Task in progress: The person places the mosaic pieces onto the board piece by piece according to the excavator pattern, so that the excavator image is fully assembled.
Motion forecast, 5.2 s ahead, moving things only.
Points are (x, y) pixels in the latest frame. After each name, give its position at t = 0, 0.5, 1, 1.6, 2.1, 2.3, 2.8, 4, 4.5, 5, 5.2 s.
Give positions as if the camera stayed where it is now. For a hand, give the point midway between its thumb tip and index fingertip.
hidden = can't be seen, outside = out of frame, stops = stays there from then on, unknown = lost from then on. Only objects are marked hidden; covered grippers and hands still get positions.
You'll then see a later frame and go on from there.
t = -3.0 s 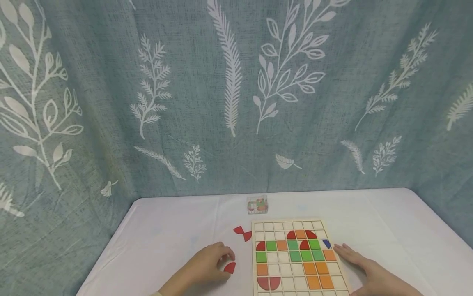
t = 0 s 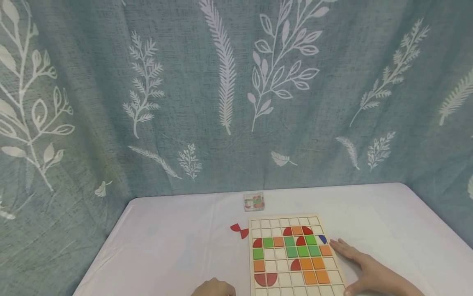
red quarter-circle mosaic piece: hidden hidden hidden (283, 274) (297, 276) stops

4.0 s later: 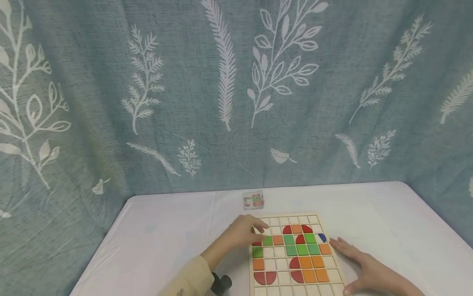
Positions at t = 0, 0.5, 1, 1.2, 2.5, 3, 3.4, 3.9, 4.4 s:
red quarter-circle mosaic piece: (244, 231) (244, 231) (243, 232) (242, 233) (263, 240) (319, 251) (330, 258) stops
left hand: (258, 232) (236, 229) (235, 230) (234, 232) (256, 238) (308, 251) (318, 257) (319, 259) (315, 249)

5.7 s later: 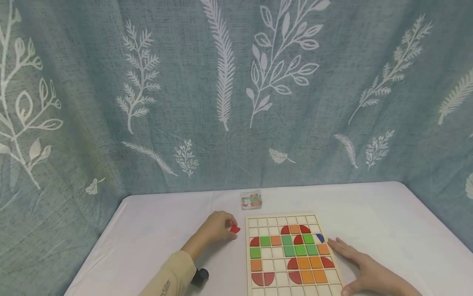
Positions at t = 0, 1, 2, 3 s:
red quarter-circle mosaic piece: (235, 229) (241, 228) (332, 270) (333, 273)
left hand: (227, 230) (236, 230) (321, 270) (320, 274)

